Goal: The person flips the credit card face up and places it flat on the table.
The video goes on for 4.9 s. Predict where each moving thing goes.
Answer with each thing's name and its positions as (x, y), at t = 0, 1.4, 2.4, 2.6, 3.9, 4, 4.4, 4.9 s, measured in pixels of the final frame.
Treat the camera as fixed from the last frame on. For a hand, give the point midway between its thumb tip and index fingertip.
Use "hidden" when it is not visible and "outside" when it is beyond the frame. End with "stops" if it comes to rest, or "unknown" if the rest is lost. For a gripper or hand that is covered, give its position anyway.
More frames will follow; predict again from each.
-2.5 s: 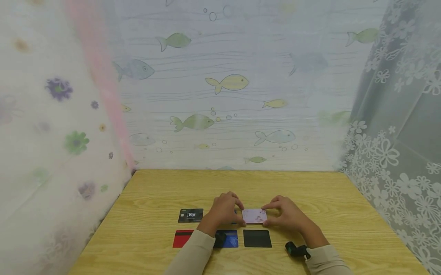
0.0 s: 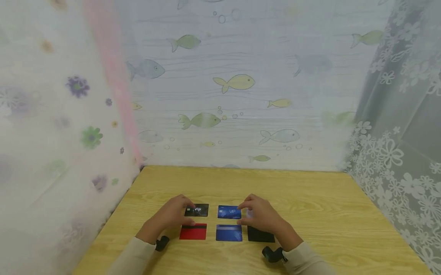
red and white card: (193, 231) (193, 230) (193, 231) (193, 230) (197, 221) (196, 220) (195, 219) (194, 214)
left hand: (194, 217) (183, 230) (184, 229) (183, 230) (193, 216) (193, 215) (192, 218) (191, 224)
right hand: (235, 216) (200, 234) (200, 233) (199, 233) (192, 221) (191, 221) (192, 217) (193, 213)

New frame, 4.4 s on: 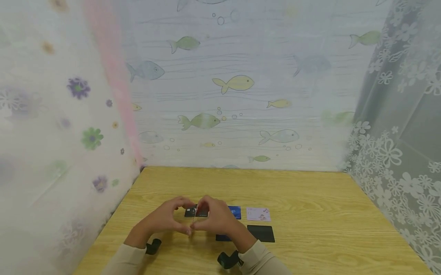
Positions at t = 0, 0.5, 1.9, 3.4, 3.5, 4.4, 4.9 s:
red and white card: (194, 218) (194, 214) (191, 226) (192, 230) (195, 234) stops
left hand: (192, 218) (191, 224) (183, 229) (182, 230) (184, 229) (214, 228) (219, 233)
right hand: (192, 217) (193, 213) (197, 228) (199, 231) (201, 229) (228, 228) (235, 233)

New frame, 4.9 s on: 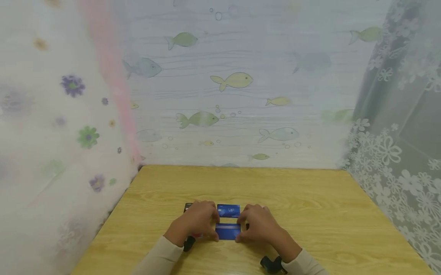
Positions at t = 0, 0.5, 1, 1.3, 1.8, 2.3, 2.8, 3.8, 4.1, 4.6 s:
blue VIP card: (228, 231) (228, 232) (228, 231) (228, 229) (231, 223) (231, 221) (231, 217) (229, 223) (228, 229) (228, 231)
left hand: (217, 232) (217, 232) (216, 232) (218, 229) (225, 221) (228, 216) (227, 223) (219, 226) (219, 230) (217, 232)
right hand: (234, 232) (234, 233) (235, 233) (234, 232) (230, 227) (228, 221) (228, 217) (234, 225) (234, 230) (234, 233)

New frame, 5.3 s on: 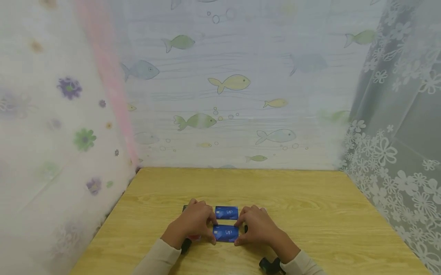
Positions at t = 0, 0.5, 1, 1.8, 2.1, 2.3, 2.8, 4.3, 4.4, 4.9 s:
black VIP card: (247, 229) (247, 229) (247, 229) (258, 236) (259, 239) (260, 239) (261, 238) (262, 230) (261, 228) (253, 221)
left hand: (216, 235) (219, 231) (239, 232) (244, 236) (245, 238) (245, 239) (248, 237) (251, 227) (251, 225) (253, 219)
right hand: (232, 236) (235, 231) (256, 230) (264, 233) (265, 234) (266, 235) (267, 236) (257, 230) (255, 227) (250, 220)

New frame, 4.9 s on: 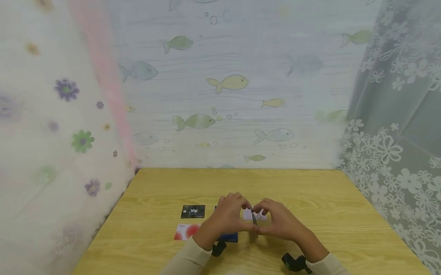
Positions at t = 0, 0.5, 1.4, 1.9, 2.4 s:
black VIP card: (254, 219) (254, 219) (256, 221) (257, 227) (257, 232)
left hand: (253, 219) (249, 223) (247, 227) (246, 232) (245, 235)
right hand: (250, 220) (252, 217) (257, 220) (262, 228) (262, 233)

